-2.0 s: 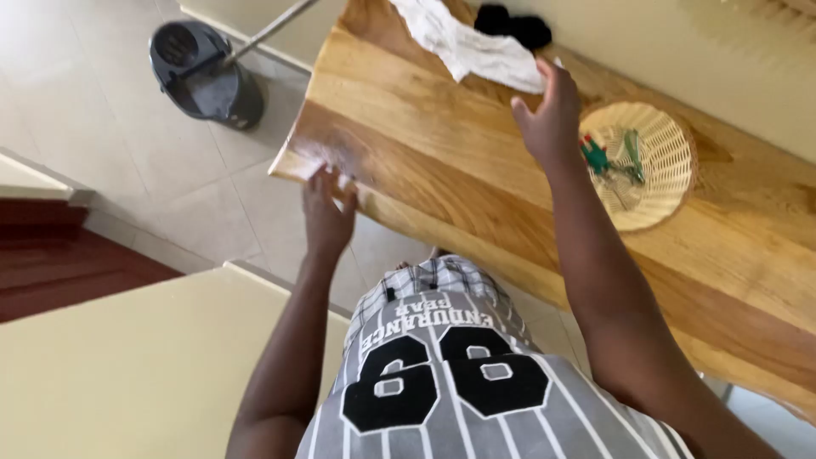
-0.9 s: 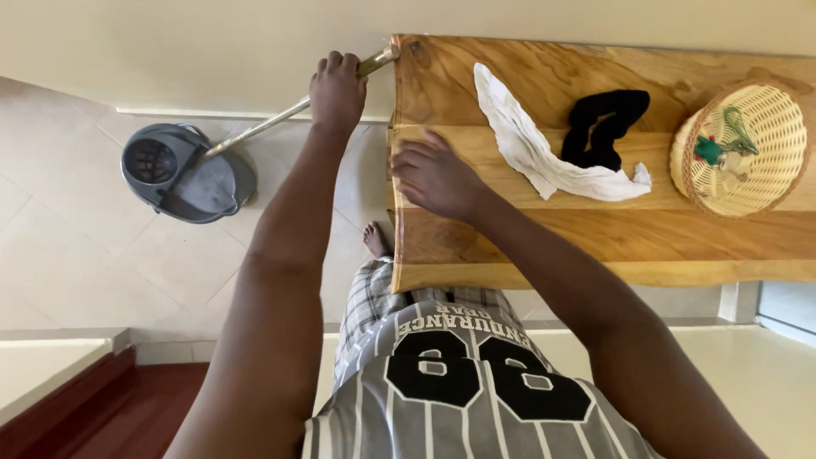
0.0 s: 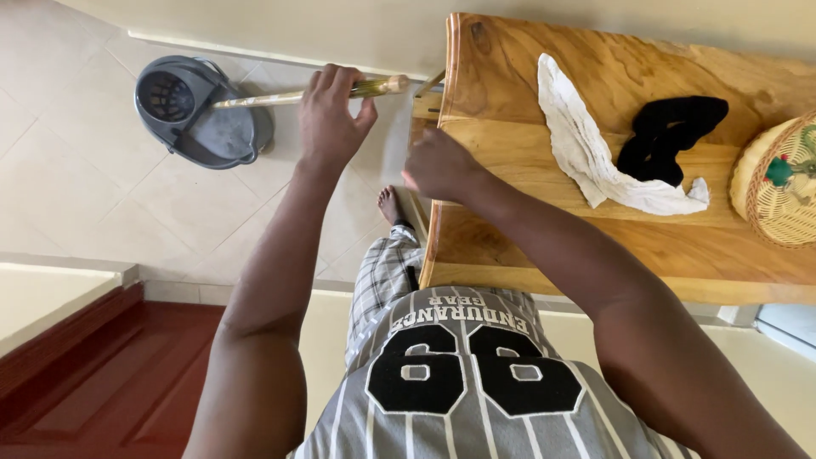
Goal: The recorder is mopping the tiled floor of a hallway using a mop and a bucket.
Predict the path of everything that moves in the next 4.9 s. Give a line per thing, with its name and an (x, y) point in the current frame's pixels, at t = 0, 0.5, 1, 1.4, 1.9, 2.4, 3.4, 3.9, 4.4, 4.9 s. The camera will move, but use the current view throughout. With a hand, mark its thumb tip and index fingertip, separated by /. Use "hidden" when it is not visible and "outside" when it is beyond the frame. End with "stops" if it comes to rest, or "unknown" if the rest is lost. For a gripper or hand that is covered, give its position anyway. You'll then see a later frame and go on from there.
string mop with wooden handle: (291, 98) (318, 111) (322, 99) (322, 99) (322, 99) (322, 99) (281, 93) (80, 131) (119, 161) outside
left hand: (366, 100)/(357, 80) (415, 122)/(409, 98) (368, 201)/(348, 172) (406, 194)/(419, 215) (393, 158)/(403, 163) (399, 163)/(411, 161) (236, 315)/(244, 325) (252, 338)/(262, 340) (236, 357)/(249, 359) (56, 316)/(65, 321)
right hand: (414, 185)/(435, 184) (429, 185)/(429, 180) (431, 190)/(426, 184) (465, 207)/(461, 205) (532, 230)/(534, 225) (530, 242)/(528, 236) (350, 52)/(361, 45) outside outside/(4, 197) outside

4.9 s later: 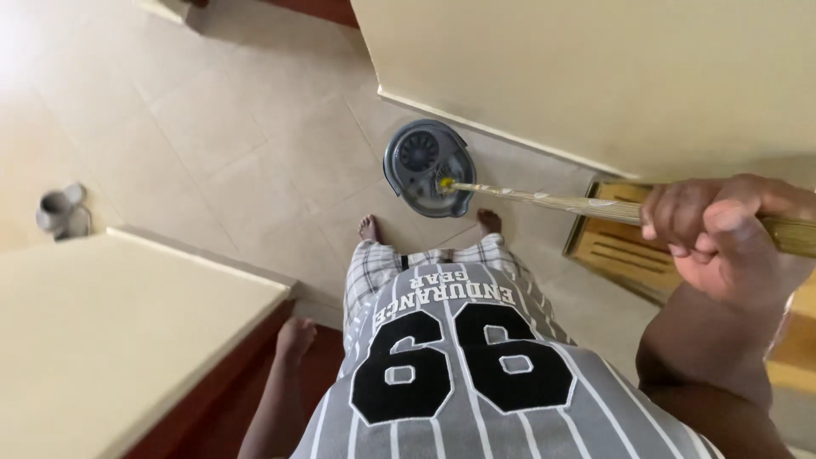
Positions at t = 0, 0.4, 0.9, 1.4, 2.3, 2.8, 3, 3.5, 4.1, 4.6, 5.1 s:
string mop with wooden handle: (561, 203) (497, 217) (478, 248) (456, 161) (413, 141) (396, 126) (396, 120) (395, 88) (421, 123) (394, 203) (418, 300)
left hand: (312, 320)/(315, 325) (266, 226)/(270, 229) (350, 223)/(351, 215) (449, 188)/(448, 171) (432, 126)/(431, 110) unknown
right hand: (725, 227)/(702, 238) (537, 215)/(534, 249) (558, 312)/(546, 339) (458, 150)/(471, 169) (408, 153)/(440, 89) (325, 114)/(355, 109) (332, 106)/(364, 106) (409, 113)/(432, 82) (339, 29)/(358, 51) (291, 256)/(325, 245) outside

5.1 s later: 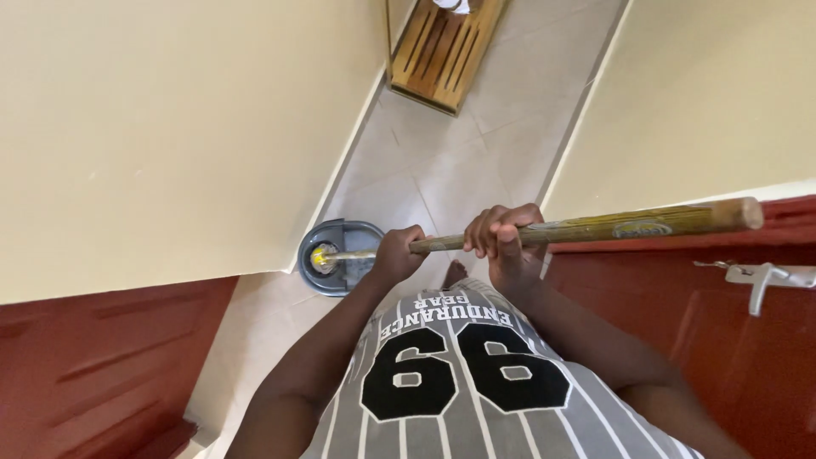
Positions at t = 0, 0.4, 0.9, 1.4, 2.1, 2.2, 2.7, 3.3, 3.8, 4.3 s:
string mop with wooden handle: (440, 244) (547, 193) (620, 111) (704, 17) outside outside outside outside outside outside
left hand: (433, 243)/(418, 247) (508, 218)/(499, 215) (623, 142)/(615, 131) (682, 64)/(675, 55) outside outside outside outside outside outside
right hand: (506, 233)/(498, 230) (731, 173)/(690, 165) outside outside/(793, 42) outside outside outside outside outside outside

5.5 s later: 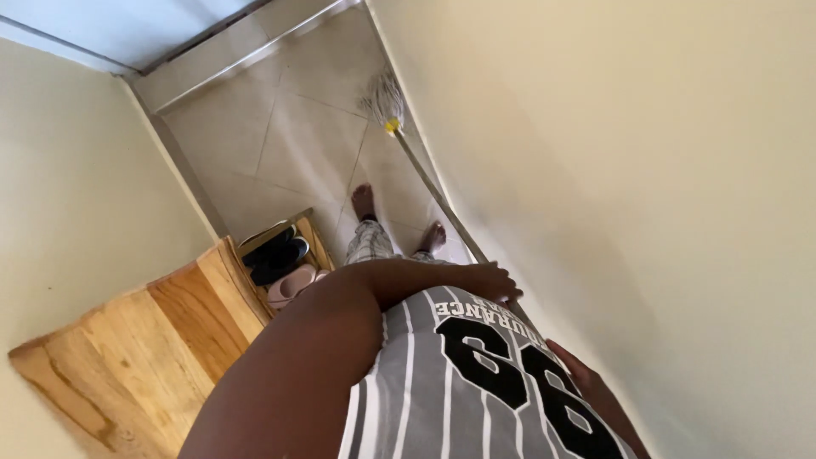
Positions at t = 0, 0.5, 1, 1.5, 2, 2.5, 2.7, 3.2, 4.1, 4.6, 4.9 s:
string mop with wooden handle: (453, 217) (392, 152) (430, 212) (423, 205) (382, 169) (424, 213) (376, 169) (362, 182) (298, 130) (278, 107) (197, 87)
left hand: (503, 310)/(503, 295) (440, 213)/(442, 201) (496, 292)/(492, 285) (472, 255)/(469, 250) (438, 227)/(432, 225) (479, 254)/(478, 249) (437, 212)/(435, 208) (429, 229)/(425, 224) (372, 161)/(372, 157) (350, 122)/(353, 117) (260, 96)/(254, 92)
right hand: (540, 371)/(536, 345) (460, 258)/(461, 231) (534, 354)/(532, 319) (517, 307)/(514, 283) (474, 279)/(470, 243) (533, 309)/(530, 285) (473, 256)/(471, 235) (455, 267)/(457, 258) (399, 186)/(393, 159) (375, 104)/(369, 94) (264, 68)/(256, 63)

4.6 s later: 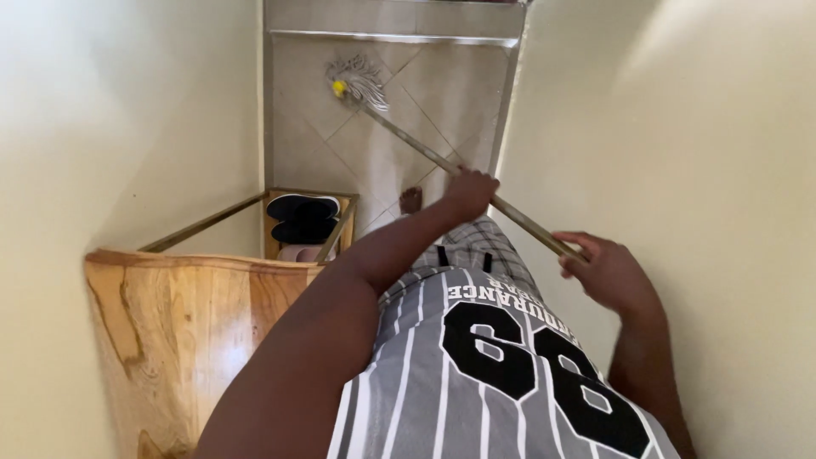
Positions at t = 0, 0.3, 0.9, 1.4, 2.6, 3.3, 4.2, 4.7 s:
string mop with wooden handle: (444, 163) (391, 111) (416, 120) (379, 136) (447, 202) (383, 192) (359, 193) (439, 198)
left hand: (483, 196)/(487, 192) (421, 126)/(417, 118) (463, 122)/(458, 122) (427, 152)/(425, 147) (508, 222)/(506, 218) (444, 205)/(443, 200) (428, 196)/(435, 185) (509, 200)/(498, 197)
right hand: (558, 259)/(550, 237) (487, 172)/(478, 155) (550, 146)/(539, 136) (493, 201)/(486, 183) (592, 278)/(592, 260) (509, 245)/(505, 229) (481, 211)/(482, 202) (594, 215)/(600, 207)

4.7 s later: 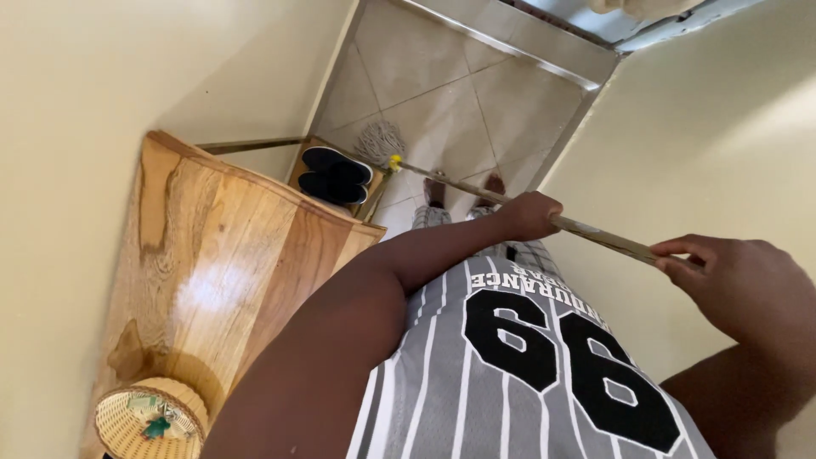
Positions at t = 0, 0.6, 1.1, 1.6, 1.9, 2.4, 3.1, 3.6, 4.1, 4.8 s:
string mop with wooden handle: (497, 199) (484, 123) (534, 76) (507, 4) (511, 7) (543, 60) (627, 121) (548, 61) (584, 74) (718, 162)
left hand: (556, 226)/(546, 220) (525, 158)/(520, 154) (590, 100)/(569, 101) (535, 53)/(517, 50) (536, 56)/(513, 53) (538, 101)/(518, 100) (586, 157)/(584, 154) (514, 89)/(509, 85) (554, 109)/(549, 109) (673, 197)/(661, 193)
right hand: (659, 265)/(663, 260) (610, 202)/(613, 203) (721, 183)/(727, 168) (596, 124)/(594, 95) (602, 119)/(590, 123) (630, 190)/(640, 207) (767, 283)/(714, 298) (679, 155)/(637, 180) (734, 194)/(691, 218) outside/(765, 342)

